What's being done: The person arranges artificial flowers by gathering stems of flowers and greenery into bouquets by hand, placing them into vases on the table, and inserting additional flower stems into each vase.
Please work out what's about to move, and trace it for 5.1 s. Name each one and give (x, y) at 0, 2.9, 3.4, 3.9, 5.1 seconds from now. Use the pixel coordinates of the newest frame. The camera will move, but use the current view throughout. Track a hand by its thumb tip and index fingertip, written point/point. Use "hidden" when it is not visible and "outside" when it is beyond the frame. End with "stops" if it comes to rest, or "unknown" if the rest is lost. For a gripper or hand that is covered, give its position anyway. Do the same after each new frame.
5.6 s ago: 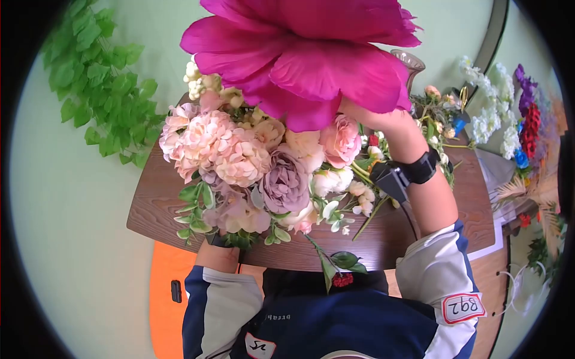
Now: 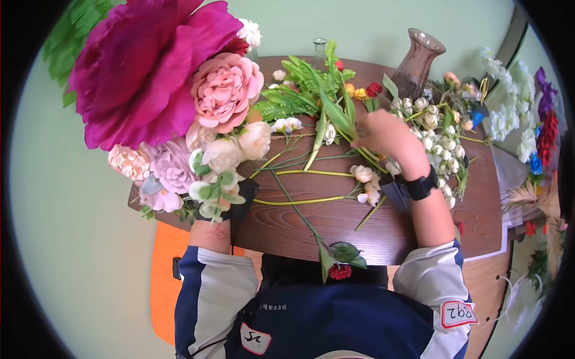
pale pink blossom sprig with long yellow-green stem: (331, 199) (331, 199) (331, 199) (307, 178) (392, 171)
red bud stem with long green leaves: (340, 115) (392, 50) (360, 99) (360, 99) hidden
right hand: (357, 140)/(367, 130) (405, 77)/(409, 64) (350, 151)/(344, 134) (330, 188)/(329, 183) (433, 149)/(401, 143)

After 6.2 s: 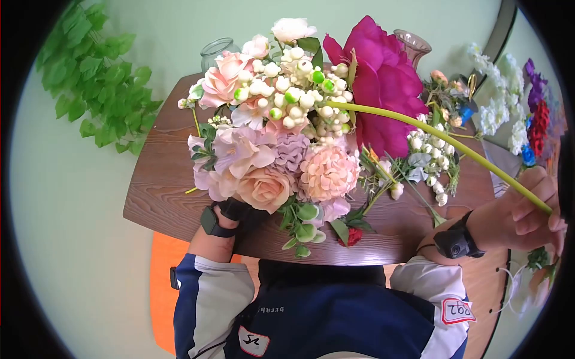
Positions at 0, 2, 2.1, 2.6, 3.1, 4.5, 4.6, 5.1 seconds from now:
mixed bouquet with large magenta peony: (298, 133) hidden hidden hidden (309, 131) (291, 141) (291, 143) (289, 145)
pale pink blossom sprig with long yellow-green stem: (503, 175) (469, 173) (463, 170) (478, 163) (458, 161) (449, 200) (450, 205) (445, 189)

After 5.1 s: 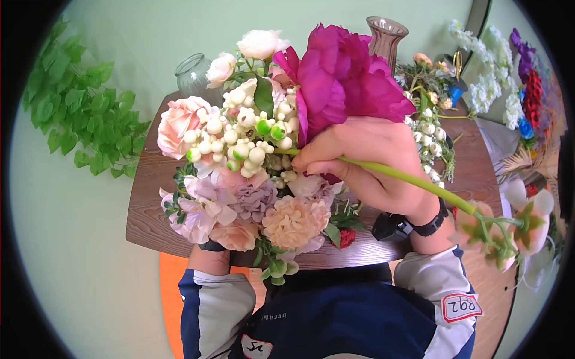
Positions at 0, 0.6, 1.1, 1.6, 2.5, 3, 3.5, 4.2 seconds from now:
mixed bouquet with large magenta peony: (271, 153) (265, 150) (281, 147) (286, 136) (294, 138) (288, 136) (300, 134) (289, 134)
pale pink blossom sprig with long yellow-green stem: (427, 186) (374, 225) (396, 185) (395, 93) (389, 105) (369, 124) (380, 128) (362, 115)
left hand: (218, 184)/(235, 178) (227, 184)/(245, 176) (232, 181)/(248, 171) (252, 183)/(257, 162) (269, 169)/(265, 147) (249, 166)/(251, 150) (270, 160)/(255, 138) (261, 158)/(256, 138)
right hand: (321, 168)/(313, 160) (310, 181)/(292, 160) (312, 153)/(303, 144) (332, 99)/(335, 97) (328, 108)/(341, 99) (314, 134)/(323, 125) (328, 128)/(329, 123) (312, 123)/(312, 104)

